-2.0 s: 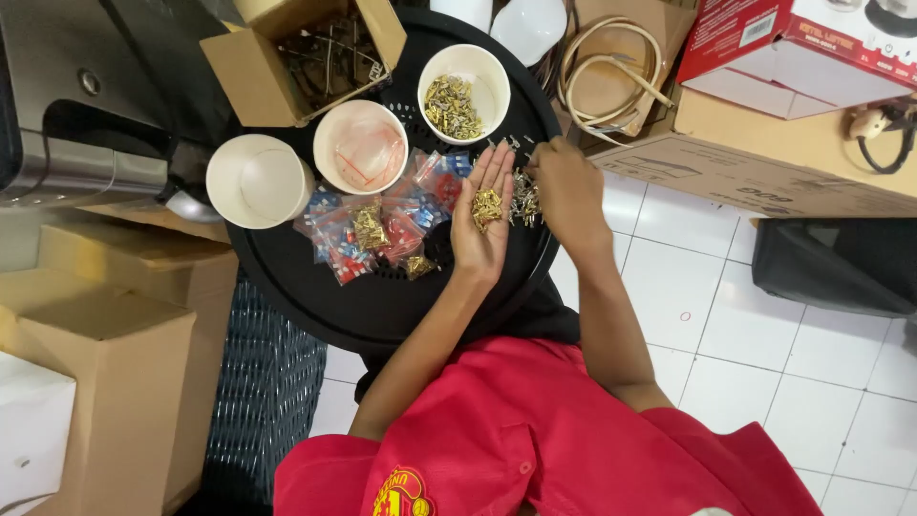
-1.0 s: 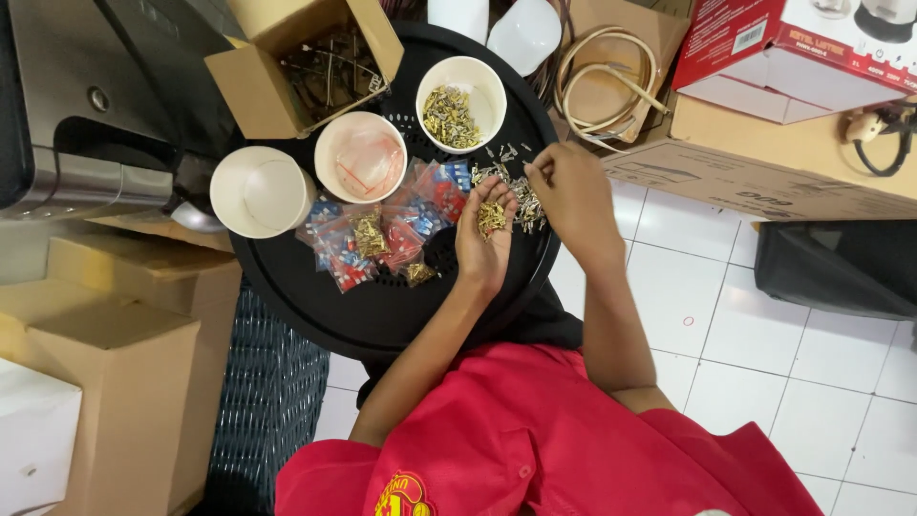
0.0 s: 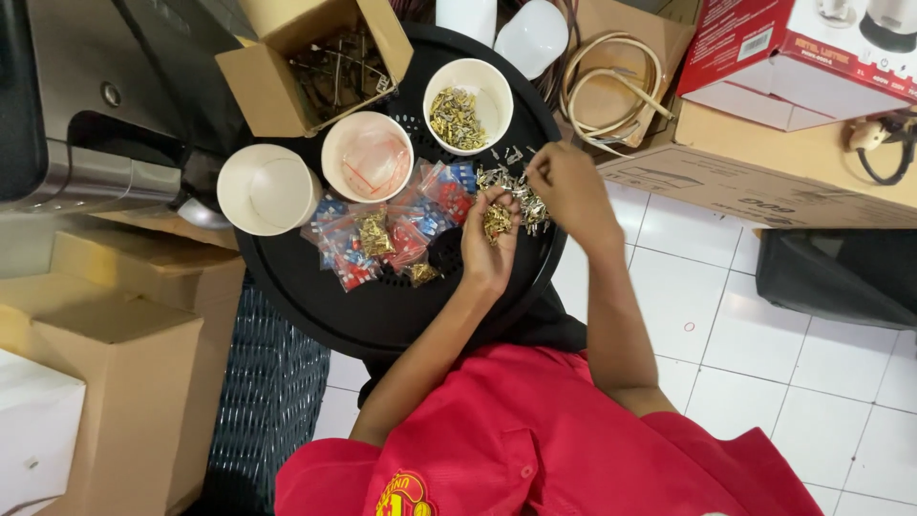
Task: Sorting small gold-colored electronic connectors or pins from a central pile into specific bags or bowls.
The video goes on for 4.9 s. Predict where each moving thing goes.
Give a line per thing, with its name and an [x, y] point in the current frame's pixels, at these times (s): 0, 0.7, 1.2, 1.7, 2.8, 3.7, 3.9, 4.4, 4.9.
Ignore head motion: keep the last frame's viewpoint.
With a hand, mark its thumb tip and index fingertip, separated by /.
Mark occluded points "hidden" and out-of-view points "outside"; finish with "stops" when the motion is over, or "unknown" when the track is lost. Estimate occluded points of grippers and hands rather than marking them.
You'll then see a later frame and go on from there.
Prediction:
handful of gold connectors: [496, 221] [495, 228] [495, 231] [498, 228] [485, 227] [497, 220] [489, 229] [483, 235] [478, 241]
left hand: [481, 195]/[501, 191] [492, 199]/[500, 225] [492, 203]/[501, 224] [482, 199]/[511, 185] [468, 202]/[493, 201] [480, 193]/[508, 170] [473, 197]/[493, 213] [466, 215]/[472, 249] [466, 210]/[483, 233]
right hand: [526, 174]/[530, 175] [492, 177]/[491, 174] [503, 173]/[509, 170] [510, 193]/[501, 188] [514, 177]/[517, 170] [517, 204]/[507, 191] [517, 194]/[508, 182] [486, 204]/[486, 194] [511, 191]/[512, 184]

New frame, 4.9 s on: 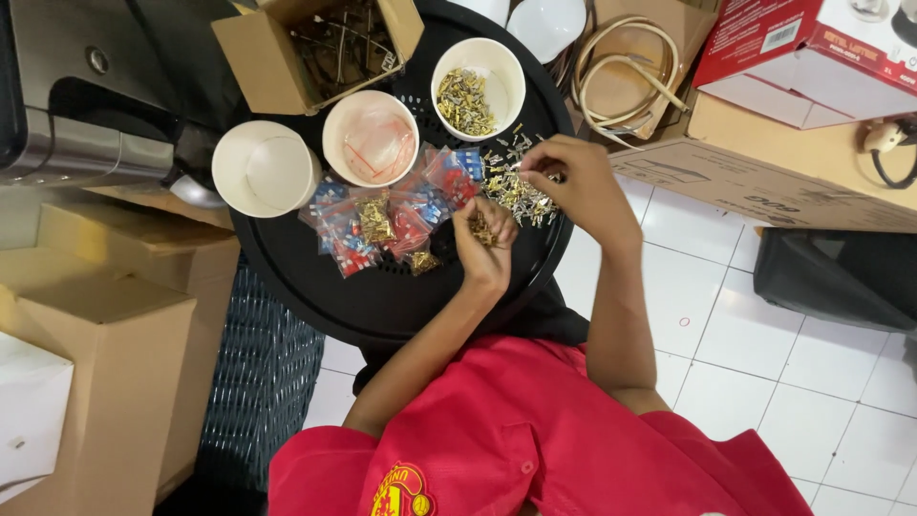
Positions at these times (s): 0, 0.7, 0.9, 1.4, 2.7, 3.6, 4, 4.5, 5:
handful of gold connectors: [481, 229] [491, 227] [492, 226] [499, 217] [521, 216] [497, 230] [469, 246] [465, 234] [453, 249]
small clear zip bag of gold connectors: [421, 261] [421, 261] [421, 261] [421, 261] [421, 261] [421, 261] [423, 264] [425, 267] [404, 268]
left hand: [470, 197]/[487, 221] [483, 194]/[497, 220] [482, 194]/[503, 212] [479, 191]/[507, 183] [479, 206]/[493, 167] [459, 226]/[460, 181] [417, 263]/[418, 226] [406, 268]/[415, 253] [387, 278]/[391, 266]
right hand: [519, 180]/[521, 172] [497, 191]/[499, 188] [497, 189]/[502, 186] [513, 205]/[503, 195] [541, 174]/[512, 164] [508, 189]/[490, 190] [473, 204]/[452, 208] [474, 189]/[455, 211] [444, 203]/[434, 248]

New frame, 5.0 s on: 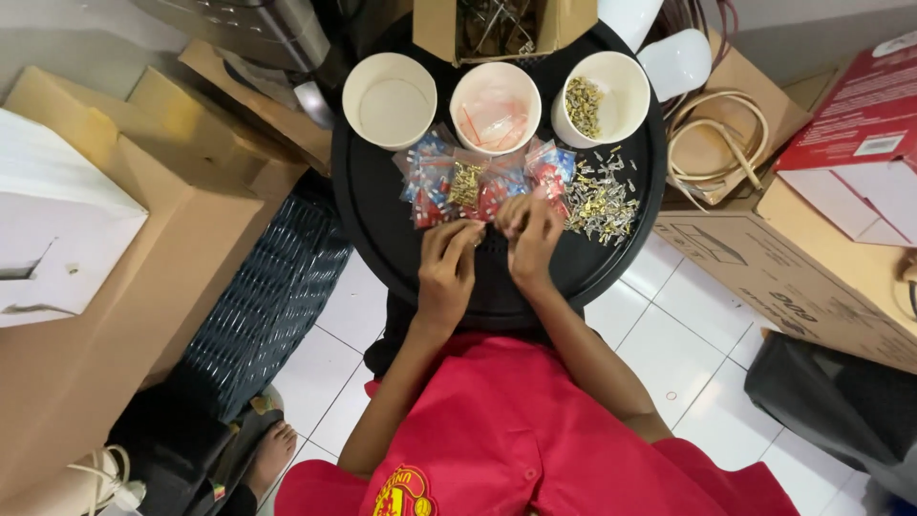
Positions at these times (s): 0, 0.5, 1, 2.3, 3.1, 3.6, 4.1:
handful of gold connectors: [529, 236] [515, 247] [500, 259] stops
small clear zip bag of gold connectors: [477, 236] [478, 239] [492, 232] [498, 220] [497, 214] [505, 229] [503, 221]
left hand: [466, 236]/[481, 224] [470, 244]/[462, 233] [468, 231]/[477, 227] [516, 230]/[503, 181] [514, 232]/[503, 182] [518, 240]/[515, 202] [522, 234]/[517, 199]
right hand: [541, 187]/[514, 226] [511, 208]/[484, 241] [528, 213]/[503, 222] [457, 267]/[458, 260] [527, 252]/[520, 254] [530, 217]/[518, 222] [529, 228]/[526, 223]

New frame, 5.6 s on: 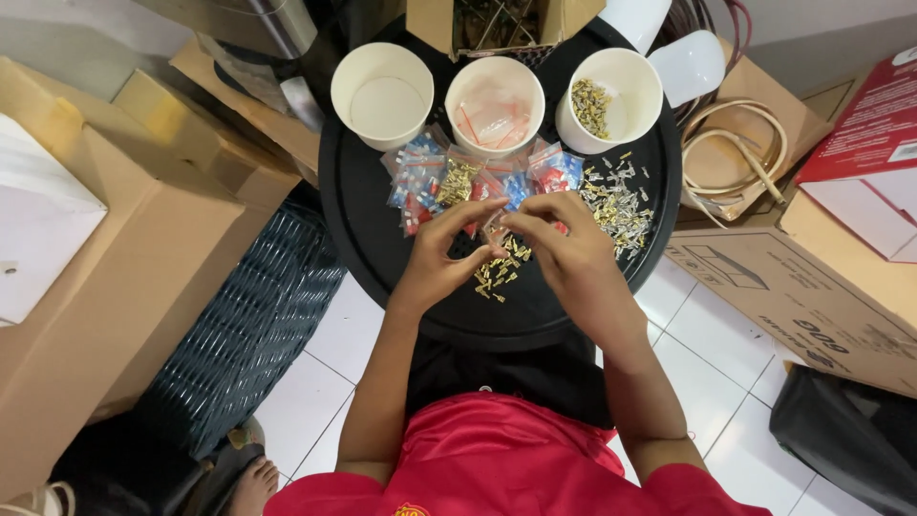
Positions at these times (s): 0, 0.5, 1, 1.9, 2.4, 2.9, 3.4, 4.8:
right hand: [523, 224]/[500, 218] [528, 223]/[513, 216] [496, 241]/[499, 240] [525, 228]/[508, 219] [487, 255]/[484, 248] [507, 261]/[494, 253] [537, 242]/[540, 233] [523, 271]/[519, 261]

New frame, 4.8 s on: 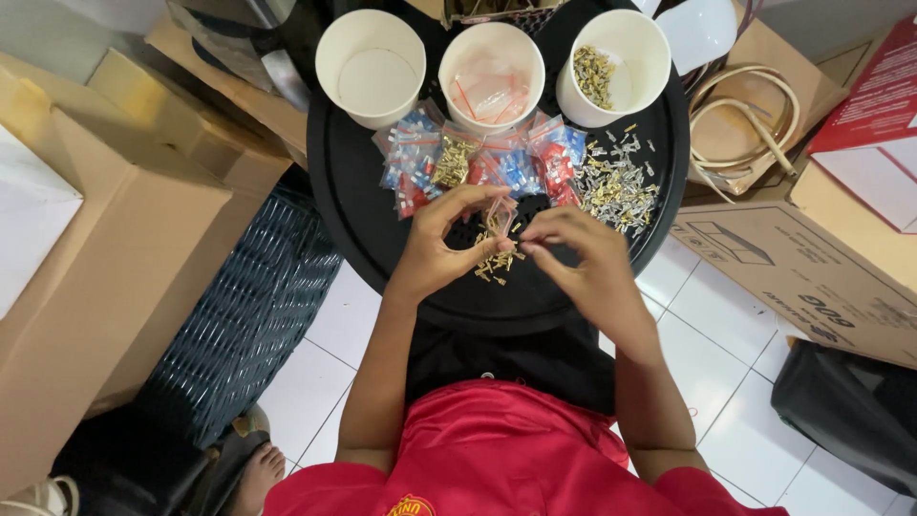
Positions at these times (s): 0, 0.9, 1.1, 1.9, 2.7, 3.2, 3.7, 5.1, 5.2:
right hand: [525, 250]/[521, 239] [506, 251]/[500, 232] [501, 256]/[501, 244] [508, 252]/[505, 249] [511, 213]/[496, 210] [490, 248]/[496, 226] [508, 246]/[501, 242] [537, 199]/[524, 194] [531, 207]/[516, 196]

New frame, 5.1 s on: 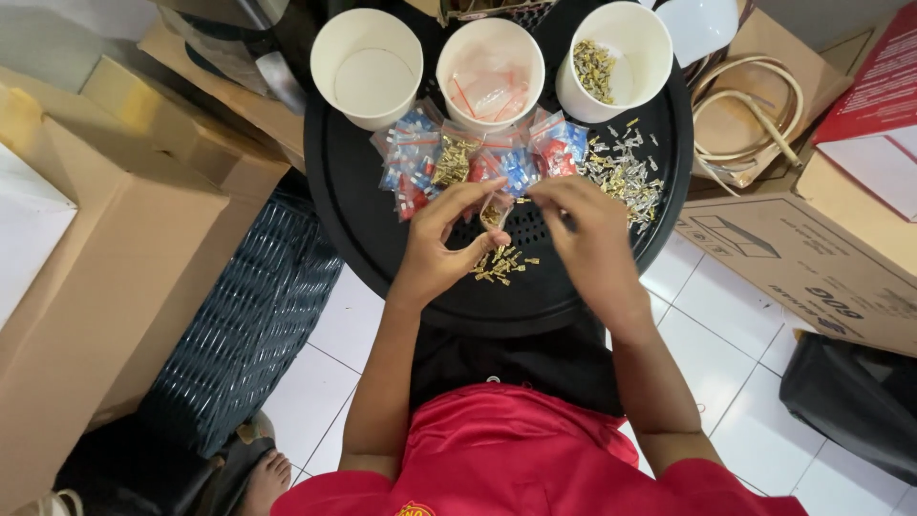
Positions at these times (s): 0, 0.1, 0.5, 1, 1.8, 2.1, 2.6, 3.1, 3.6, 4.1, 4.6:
left hand: [511, 235]/[503, 183] [509, 233]/[500, 181] [507, 221]/[500, 165] [518, 239]/[512, 185] [512, 236]/[504, 182] [520, 240]/[513, 187] [520, 242]/[519, 189] [516, 241]/[518, 188] [522, 244]/[524, 199] [512, 231]/[508, 171] [519, 239]/[518, 186]
right hand: [540, 198]/[526, 193] [534, 206]/[518, 196] [523, 232]/[510, 219] [517, 220]/[509, 213] [507, 257]/[495, 245] [503, 263]/[487, 259] [542, 223]/[537, 215] [523, 218]/[509, 209] [529, 269]/[532, 241] [516, 258]/[508, 255] [532, 221]/[530, 212]

